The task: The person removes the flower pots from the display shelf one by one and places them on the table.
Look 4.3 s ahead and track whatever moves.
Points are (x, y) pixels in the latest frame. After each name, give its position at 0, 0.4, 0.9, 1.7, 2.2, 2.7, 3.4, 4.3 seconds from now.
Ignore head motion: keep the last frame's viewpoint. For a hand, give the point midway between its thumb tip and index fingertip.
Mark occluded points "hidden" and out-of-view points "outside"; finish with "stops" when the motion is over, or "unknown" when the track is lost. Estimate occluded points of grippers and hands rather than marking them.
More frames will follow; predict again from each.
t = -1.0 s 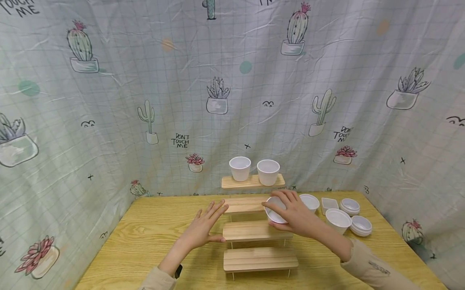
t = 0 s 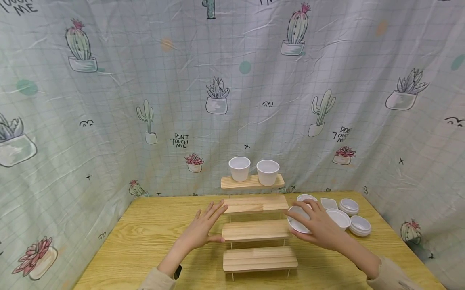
white round plastic pot: (299, 220) (310, 226) (315, 234) (318, 242) stops
right hand: (286, 223) (296, 228) (302, 235) (305, 243) (306, 243) (307, 242) (307, 241) (303, 234)

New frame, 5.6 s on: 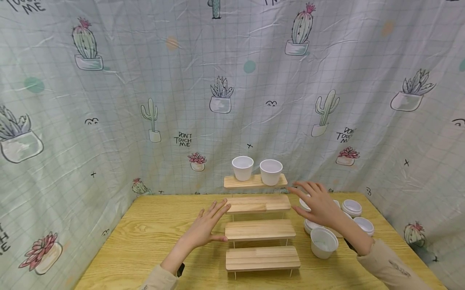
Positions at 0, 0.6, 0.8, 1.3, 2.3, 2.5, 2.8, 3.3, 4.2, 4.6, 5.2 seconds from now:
white round plastic pot: (271, 172) (271, 172) (271, 172) (271, 172) (269, 171) (269, 171) (271, 172) (274, 174) (281, 182) (289, 186) (300, 196)
right hand: (288, 197) (274, 183) (270, 180) (261, 173) (258, 170) (258, 170) (260, 171) (262, 174) (269, 183) (277, 188) (286, 198)

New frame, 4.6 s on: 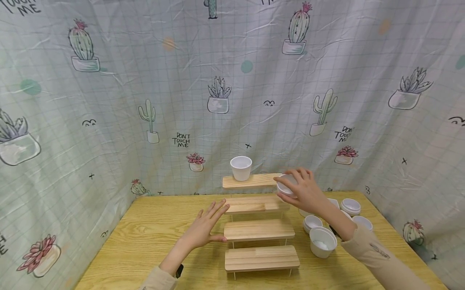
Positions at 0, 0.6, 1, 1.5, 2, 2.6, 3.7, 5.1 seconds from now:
white round plastic pot: (287, 186) (298, 196) (308, 202) (324, 212) (337, 221) (348, 229) (351, 241) (348, 244)
right hand: (275, 188) (284, 198) (294, 205) (310, 213) (324, 221) (333, 230) (338, 242) (337, 243)

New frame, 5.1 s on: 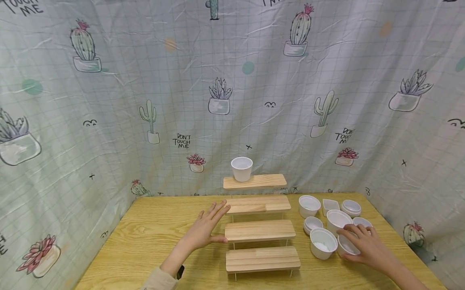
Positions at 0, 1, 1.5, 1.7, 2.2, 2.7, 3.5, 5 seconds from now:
right hand: (338, 245) (335, 241) (319, 229) (312, 224) (298, 213) (284, 206) (263, 190) (229, 165)

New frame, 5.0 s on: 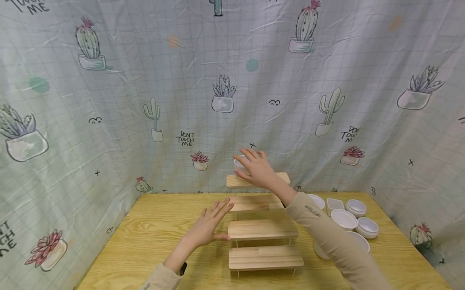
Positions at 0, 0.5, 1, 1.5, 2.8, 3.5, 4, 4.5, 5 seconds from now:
white round plastic pot: (243, 166) (245, 167) (245, 167) (246, 167) (254, 174) (266, 182) (281, 193) (299, 202) (321, 214)
right hand: (232, 164) (230, 163) (231, 164) (233, 165) (242, 175) (253, 184) (268, 194) (286, 203) (307, 215)

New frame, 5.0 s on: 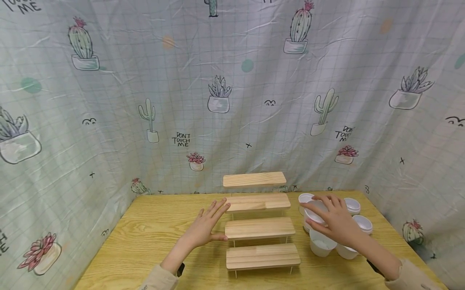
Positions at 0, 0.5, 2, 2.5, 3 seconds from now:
white round plastic pot: (316, 213) (339, 219) (378, 234) (376, 240) hidden
right hand: (302, 214) (326, 219) (365, 232) (366, 237) unknown

